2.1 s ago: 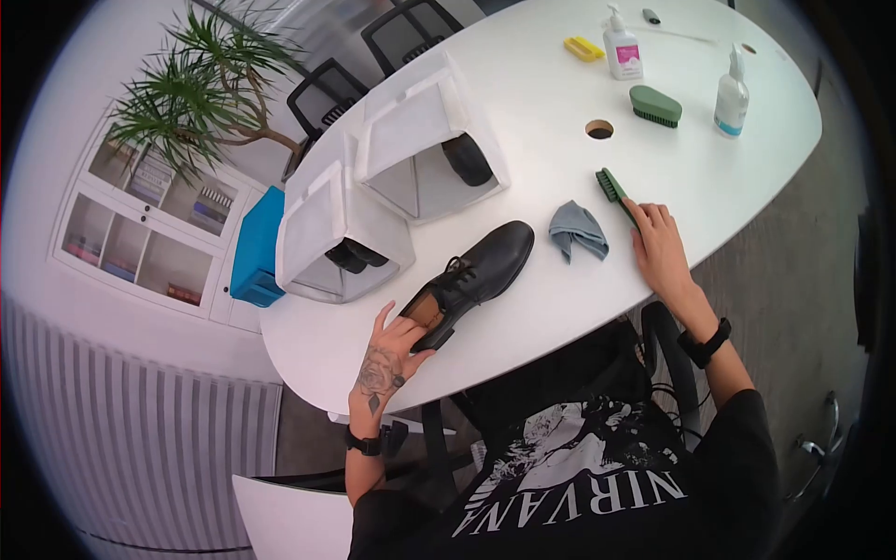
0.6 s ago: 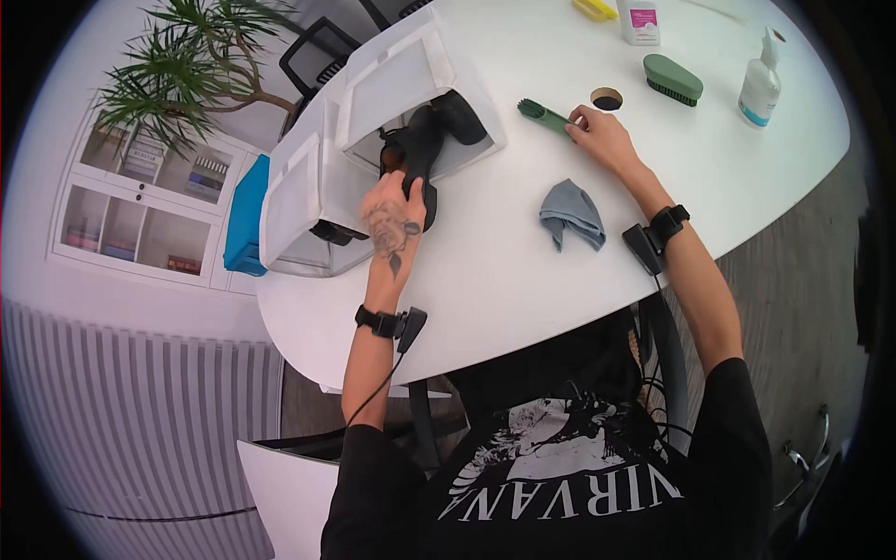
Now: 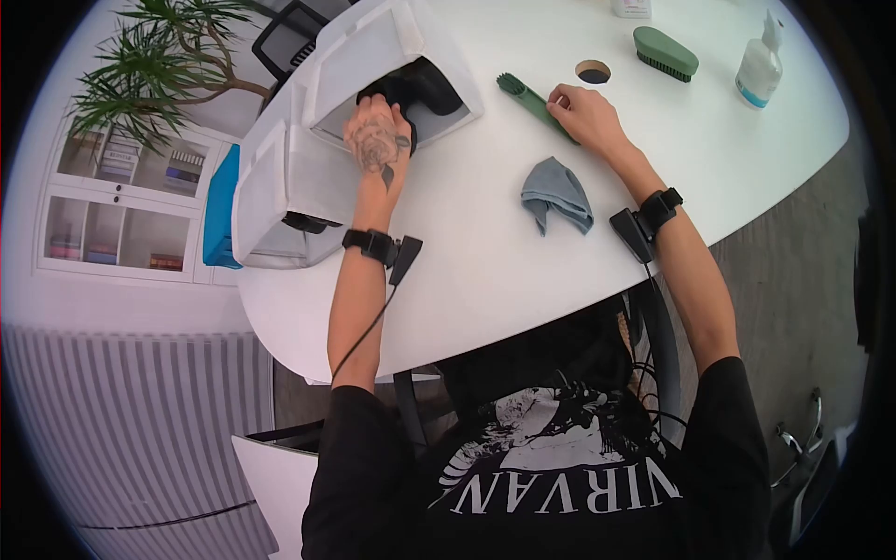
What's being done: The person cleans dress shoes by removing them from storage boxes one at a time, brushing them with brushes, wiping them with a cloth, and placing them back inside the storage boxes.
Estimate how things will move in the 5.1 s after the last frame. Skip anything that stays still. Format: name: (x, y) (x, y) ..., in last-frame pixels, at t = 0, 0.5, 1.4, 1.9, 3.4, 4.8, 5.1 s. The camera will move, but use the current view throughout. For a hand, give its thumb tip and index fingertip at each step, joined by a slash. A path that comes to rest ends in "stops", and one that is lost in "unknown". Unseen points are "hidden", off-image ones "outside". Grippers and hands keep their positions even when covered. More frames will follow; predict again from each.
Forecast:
black leather dress shoe: (395, 98) (400, 101) (399, 116) stops
glossy black dress shoe: (321, 221) (321, 221) (321, 221) (321, 221) (303, 326) (412, 259) (429, 269)
long-handled green brush: (539, 108) (540, 109) (539, 108) (545, 106) (540, 113) (469, 257) (501, 247)
left hand: (396, 107)/(382, 103) (405, 132)/(389, 105) (399, 130)/(383, 113) (413, 170)/(415, 167) (324, 410)/(293, 388) (392, 278)/(389, 299) (414, 273)/(403, 294)
right hand: (553, 107)/(555, 106) (552, 107)/(555, 106) (550, 108)/(553, 107) (553, 105)/(556, 103) (545, 121)/(554, 113) (469, 301)/(489, 276) (508, 291)/(542, 290)

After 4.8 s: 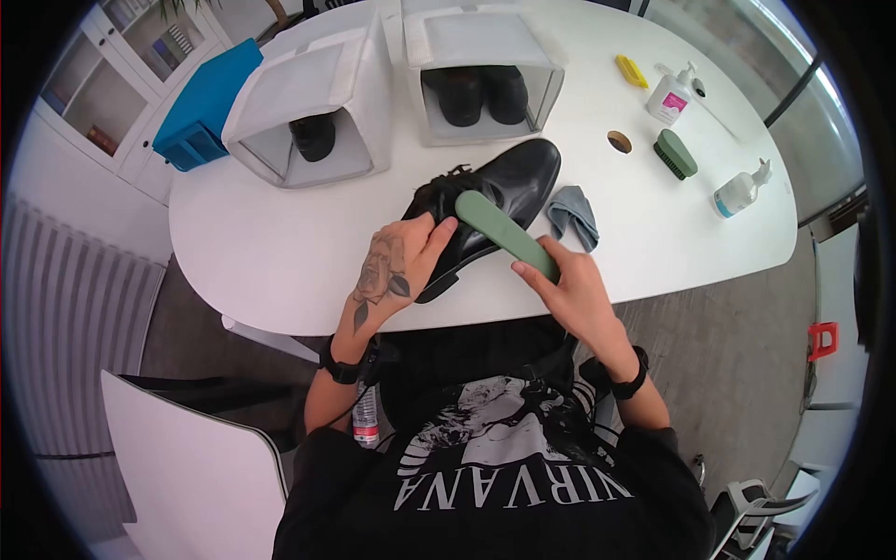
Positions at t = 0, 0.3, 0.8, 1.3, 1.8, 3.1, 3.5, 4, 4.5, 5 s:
glossy black dress shoe: (479, 210) (486, 226) (502, 235) (502, 236) (478, 223) (433, 188) (439, 196) (431, 195) (420, 201) (439, 199)
long-handled green brush: (507, 234) (530, 239) (581, 212) (578, 212) (561, 221) (587, 148) stops
oval green scrub brush: (675, 154) (675, 154) (675, 154) (675, 154) (675, 154) (675, 154) (662, 150) (453, 215) (442, 206) (473, 190)
left hand: (447, 220)/(421, 243) (468, 225)/(435, 244) (492, 246)/(454, 260) (488, 243)/(450, 260) (460, 202)/(421, 219) (397, 187)/(394, 212) (408, 237)/(402, 238) (396, 229)/(400, 234) (366, 225)/(394, 235) (431, 247)/(413, 250)
right hand: (518, 268)/(535, 253) (545, 271)/(562, 283) (576, 245)/(584, 270) (577, 244)/(581, 269) (566, 250)/(570, 272) (632, 150)/(643, 133) (658, 155)/(658, 126) (461, 260)/(430, 212) (452, 258)/(411, 218) (477, 223)/(453, 176)

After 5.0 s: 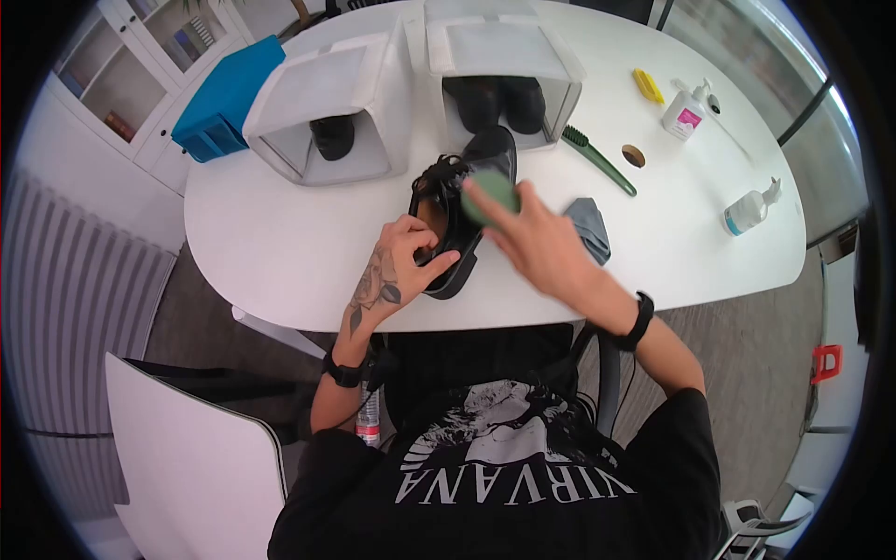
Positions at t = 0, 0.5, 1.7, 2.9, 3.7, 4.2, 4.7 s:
glossy black dress shoe: (456, 204) (424, 241) (467, 258) (483, 258) (465, 249) (390, 270) (387, 288)
oval green scrub brush: (490, 197) (520, 208) (564, 261) (509, 227) (503, 292) (538, 254) (545, 273)
left hand: (446, 250)/(428, 253) (410, 255)/(378, 246) (423, 236)/(408, 241) (469, 189)/(443, 222) (447, 185)/(455, 217) (357, 244)/(391, 209) (376, 232)/(405, 210)
right hand: (492, 230)/(471, 183) (510, 237)/(502, 186) (564, 278)/(575, 201) (520, 244)/(511, 183) (527, 311)/(502, 245) (552, 287)/(558, 210) (557, 316)/(560, 227)

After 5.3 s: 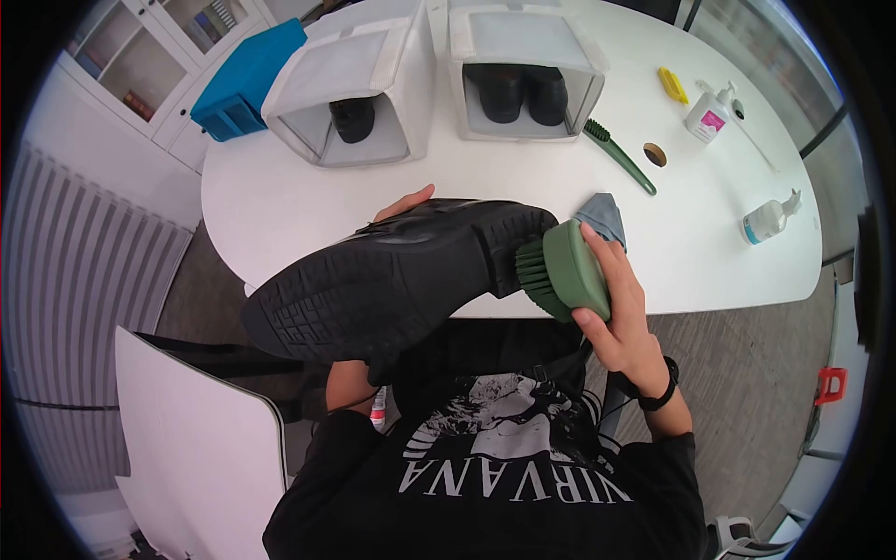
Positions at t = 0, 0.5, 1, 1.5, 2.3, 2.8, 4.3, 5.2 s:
glossy black dress shoe: (403, 276) (405, 275) (406, 275) (463, 252) (463, 253) (452, 253) (470, 255) (476, 235)
oval green scrub brush: (566, 272) (569, 270) (567, 268) (543, 231) (494, 187) (486, 242) (491, 209) (587, 238)
left hand: (406, 216)/(427, 189) (413, 216)/(433, 195) (411, 200)/(433, 200) (445, 174)/(447, 210) (418, 161)/(435, 187) (402, 164)/(429, 204) (433, 179)/(424, 212) (454, 276)/(471, 267)
right hand: (571, 315)/(584, 224) (574, 311)/(586, 223) (574, 309)/(586, 222) (552, 255)/(556, 189) (493, 204)/(497, 149) (488, 265)/(483, 199) (493, 221)/(492, 170) (592, 264)/(613, 195)

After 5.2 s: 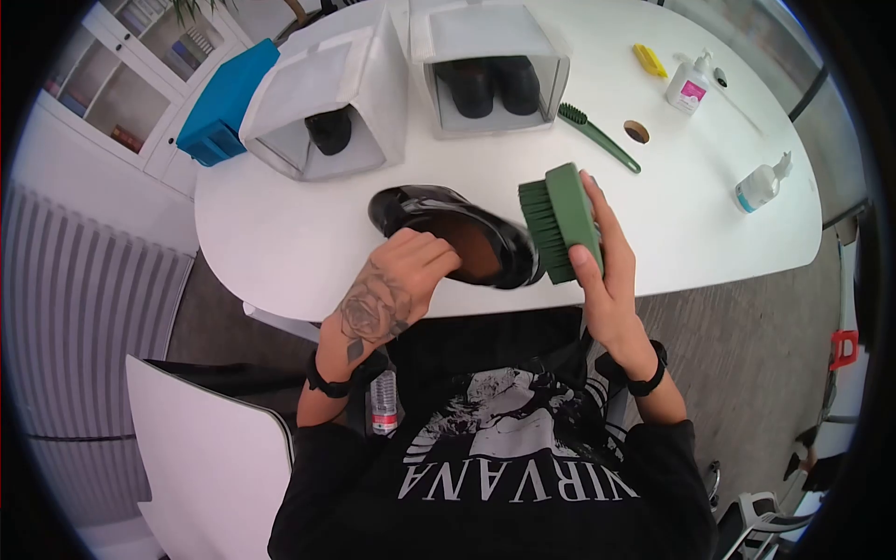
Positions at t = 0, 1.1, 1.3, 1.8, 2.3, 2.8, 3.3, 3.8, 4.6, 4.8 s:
glossy black dress shoe: (451, 232) (437, 248) (438, 247) (417, 247) (425, 234) (424, 236) (424, 236) (424, 236) (409, 246) (396, 238)
oval green scrub brush: (561, 223) (442, 188) (410, 168) (506, 189) (528, 210) stops
blue-grey cloth: (581, 209) (581, 209) (581, 209) (581, 209) (581, 209) (581, 209) (581, 209) (581, 209) (578, 205) (613, 202)
left hand: (432, 275)/(447, 265) (503, 332)/(479, 295) (501, 331)/(480, 296) (364, 332)/(374, 302) (416, 270)/(389, 259) (414, 268)/(382, 271) (419, 269)/(391, 260) (418, 270)/(390, 261) (370, 294)/(360, 291) (360, 270)/(354, 273)
right hand: (566, 249)/(580, 176) (441, 210)/(439, 168) (413, 192)/(403, 149) (506, 193)/(512, 157) (564, 178)/(578, 185) outside (648, 544)/outside (628, 411)/(642, 400) (594, 214)/(576, 195) (622, 198)/(606, 178)

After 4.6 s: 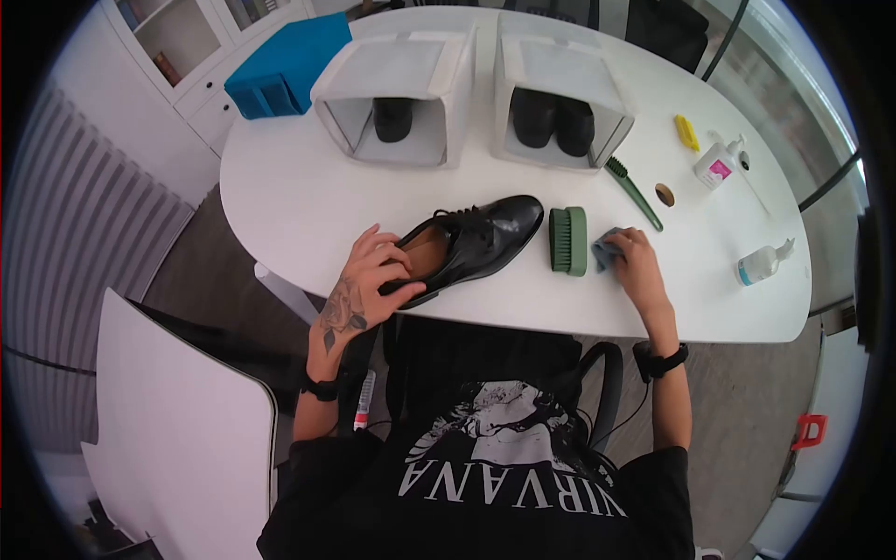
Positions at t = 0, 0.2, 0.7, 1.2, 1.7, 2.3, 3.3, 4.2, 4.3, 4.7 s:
glossy black dress shoe: (466, 246) (456, 236) (456, 221) (467, 217) (474, 217) (469, 219) (497, 231) stops
blue-grey cloth: (609, 248) (640, 251) (454, 218) (446, 270) (455, 259) (465, 239) (522, 216) (514, 169) (526, 162) (522, 197)
left hand: (414, 283)/(405, 278) (412, 257)/(403, 259) (396, 238)/(408, 249) (414, 239)/(423, 252) (421, 245)/(428, 257) (422, 245)/(427, 257) (479, 277)/(469, 280) stops
right hand: (621, 258)/(610, 239) (649, 249)/(640, 229) (481, 239)/(462, 215) (477, 285)/(451, 268) (482, 278)/(459, 262) (486, 255)/(464, 240) (543, 232)/(530, 220) (528, 163)/(520, 158) (539, 158)/(528, 154) (538, 193)/(523, 188)

